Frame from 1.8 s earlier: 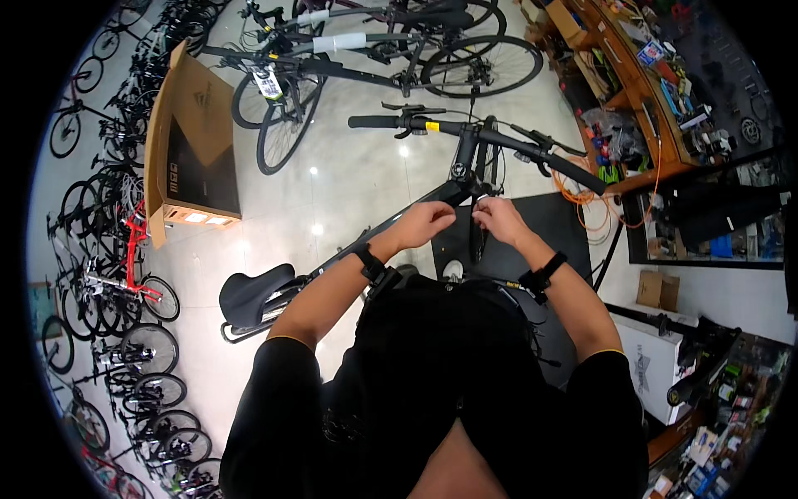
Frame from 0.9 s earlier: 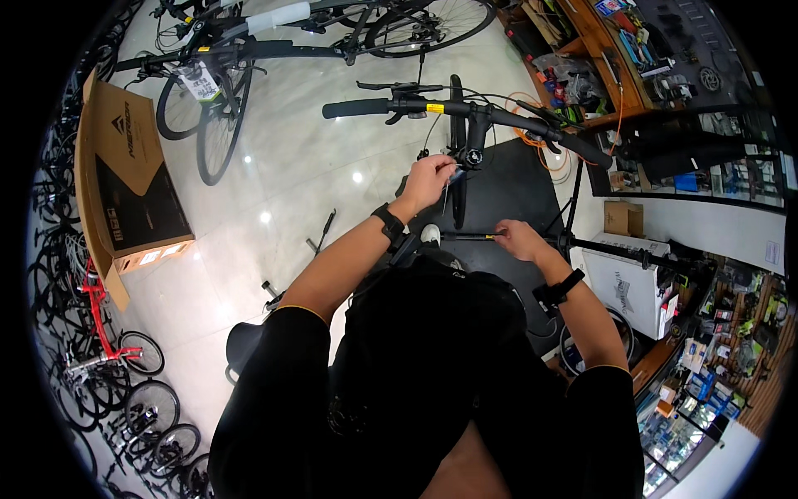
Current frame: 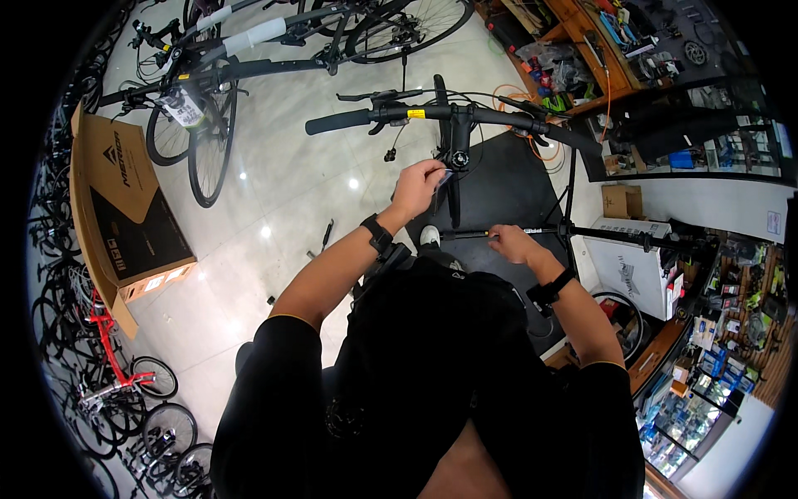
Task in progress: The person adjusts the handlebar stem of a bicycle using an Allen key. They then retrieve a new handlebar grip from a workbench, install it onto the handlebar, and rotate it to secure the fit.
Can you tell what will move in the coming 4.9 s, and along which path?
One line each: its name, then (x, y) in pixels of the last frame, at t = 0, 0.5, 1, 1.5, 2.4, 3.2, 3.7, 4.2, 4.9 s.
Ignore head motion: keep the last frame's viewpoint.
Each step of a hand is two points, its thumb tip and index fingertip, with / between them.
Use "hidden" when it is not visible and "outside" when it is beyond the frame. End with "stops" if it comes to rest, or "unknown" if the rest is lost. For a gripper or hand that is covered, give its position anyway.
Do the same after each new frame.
silver Allen key: (436, 195) (437, 191) (438, 196) (440, 195) (458, 197) (455, 178) (440, 161) (440, 167) (435, 163)
left hand: (441, 172)/(443, 170) (440, 169)/(441, 168) (440, 171)/(442, 170) (442, 171)/(445, 170) (456, 178)/(459, 183) (457, 177)/(463, 180) (454, 168)/(464, 175) (449, 166)/(453, 175) (442, 167)/(449, 172)
right hand: (491, 244)/(491, 236) (492, 242)/(493, 234) (491, 242)/(492, 233) (489, 240)/(490, 233) (457, 211)/(466, 221) (451, 208)/(446, 197) (415, 137)/(427, 136) (420, 144)/(426, 147) (410, 134)/(418, 138)

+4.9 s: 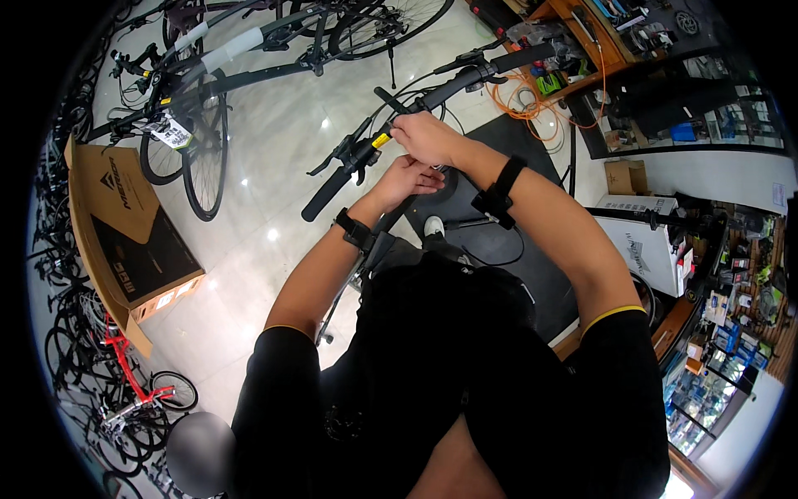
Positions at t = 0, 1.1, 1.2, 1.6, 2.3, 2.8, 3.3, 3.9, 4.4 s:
silver Allen key: (421, 160) (408, 167) (397, 178) (451, 194) (449, 186) (450, 189) (450, 187) (456, 197) (420, 166)
left hand: (430, 162)/(438, 166) (414, 166)/(419, 171) (409, 178)/(416, 179) (433, 176)/(433, 174) (442, 171)/(442, 167) (440, 172)/(440, 168) (442, 169)/(442, 166) stops
right hand: (392, 133)/(401, 136) (384, 139)/(395, 145) (374, 153)/(386, 155) (473, 209)/(469, 205) (457, 203)/(455, 200) (462, 207)/(462, 206) (460, 206)/(460, 204) (465, 225)/(471, 218) (399, 149)/(409, 145)

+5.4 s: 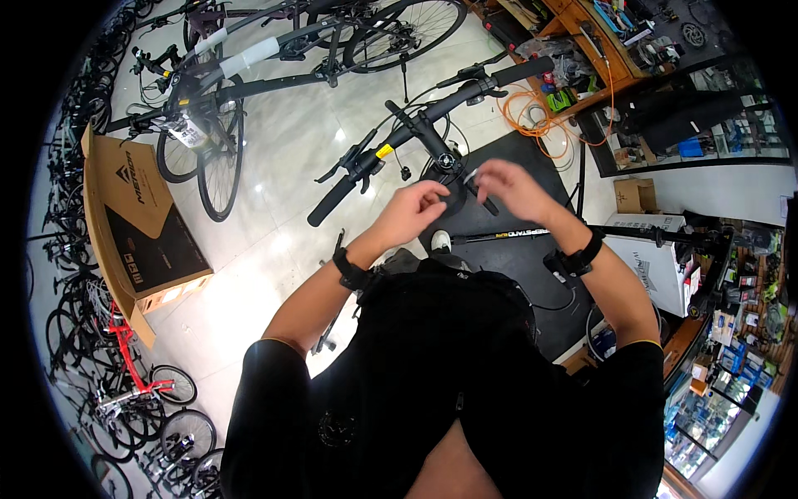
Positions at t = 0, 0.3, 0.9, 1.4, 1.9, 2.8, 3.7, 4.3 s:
silver Allen key: (471, 176) (503, 163) (484, 144) (484, 142) (472, 160) hidden (554, 45) hidden
black flat-bar bicycle with rear rack: (436, 175) (436, 175) (436, 175) (436, 175) (436, 175) (417, 185) (415, 197) (392, 201)
left hand: (443, 207)/(447, 200) (402, 202)/(403, 199) (384, 225)/(387, 223) (402, 217)/(403, 215) (447, 182)/(452, 167) (464, 165)/(460, 160) (315, 196)/(318, 208) (323, 179)/(324, 191)
right hand: (481, 180)/(474, 181) (513, 137)/(509, 138) (506, 129)/(503, 122) (505, 125)/(502, 120) (494, 135)/(490, 136) (513, 144)/(512, 152) (546, 35)/(548, 40) (546, 55)/(557, 72)

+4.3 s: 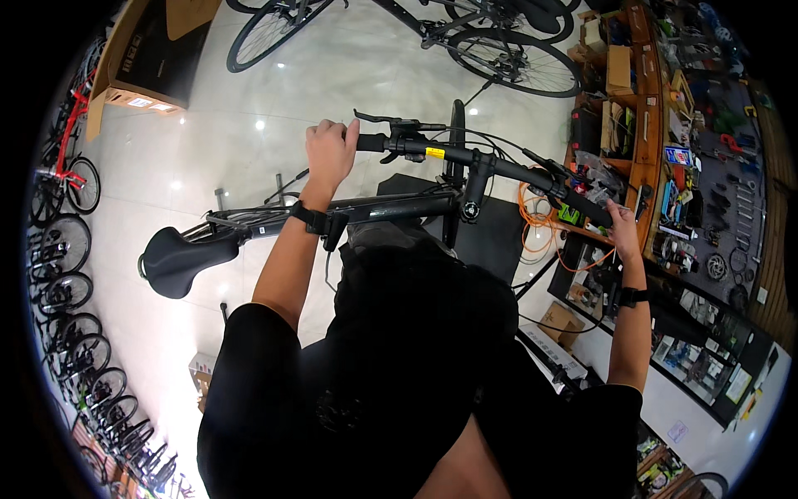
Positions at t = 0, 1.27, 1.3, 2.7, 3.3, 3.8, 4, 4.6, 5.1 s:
black flat-bar bicycle with rear rack: (405, 207) (423, 191) (421, 190) (429, 199) (426, 199) (413, 203) (411, 203) (426, 230) (416, 241)
left hand: (356, 125)/(346, 135) (395, 80)/(390, 81) (397, 78)/(392, 80) (384, 93)/(379, 99) (381, 99)/(374, 103) (373, 109)/(365, 111) (384, 106)/(376, 106) (398, 106)/(391, 102) (421, 111)/(414, 106)
right hand: (610, 198)/(605, 215) (576, 273)/(574, 286) (574, 276)/(572, 290) (585, 255)/(583, 264) (587, 248)/(590, 261) (598, 235)/(600, 252) (594, 245)/(595, 258) (574, 284)/(571, 296) (550, 316)/(545, 329)

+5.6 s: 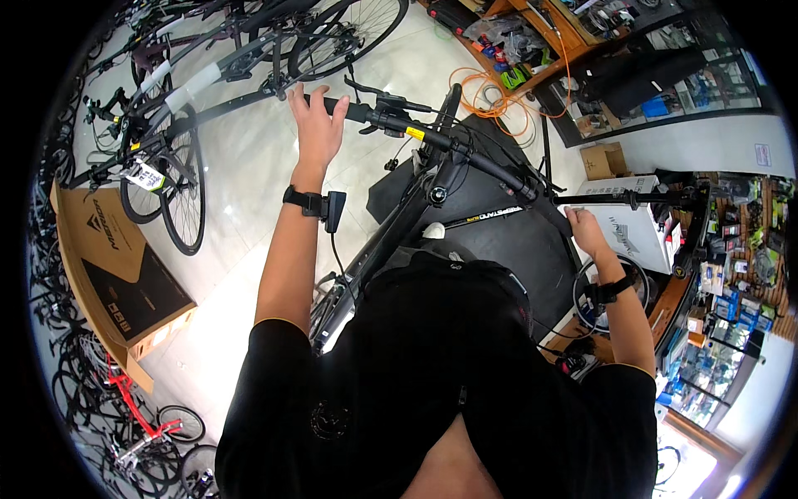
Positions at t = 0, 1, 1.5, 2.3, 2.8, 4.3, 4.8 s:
black flat-bar bicycle with rear rack: (405, 215) (388, 229) (389, 228) (392, 223) (394, 220) (389, 218) (391, 212)
left hand: (346, 99)/(328, 86) (360, 87)/(344, 66) (364, 91)/(349, 71) (363, 89)/(351, 68) (360, 91)/(348, 71) (365, 87)/(349, 60) (358, 195)/(352, 195)
right hand: (566, 207)/(571, 220) (543, 251)/(543, 262) (546, 252)/(545, 267) (545, 250)/(543, 261) (549, 244)/(546, 252) (547, 242)/(545, 254) (563, 324)/(558, 329)

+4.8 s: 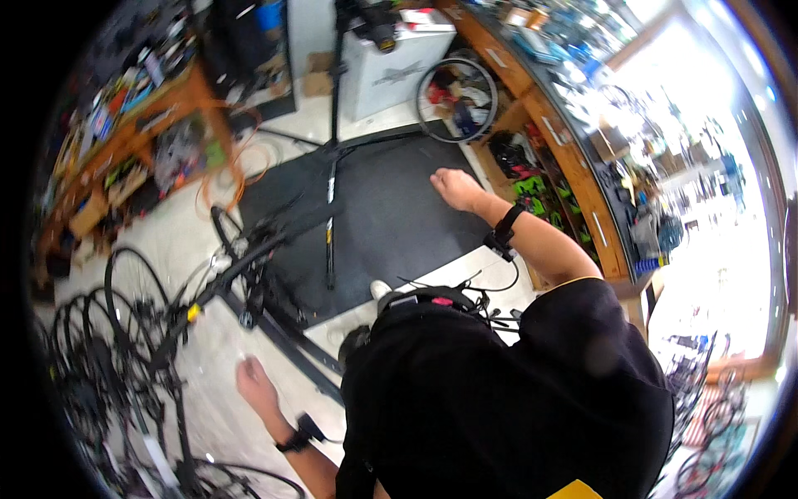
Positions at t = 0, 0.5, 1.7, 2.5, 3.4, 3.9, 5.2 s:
left hand: (251, 359)/(253, 363) (344, 311)/(341, 312) (263, 308)/(275, 305) (257, 314)/(266, 311) (268, 326)/(228, 324) (259, 314)/(268, 304) (253, 308)/(264, 306)
right hand: (432, 178)/(439, 183) (495, 213)/(495, 217) (314, 283)/(314, 277) (306, 290)/(303, 287) (298, 289)/(292, 288) (296, 289)/(303, 295) (312, 289)/(315, 279)

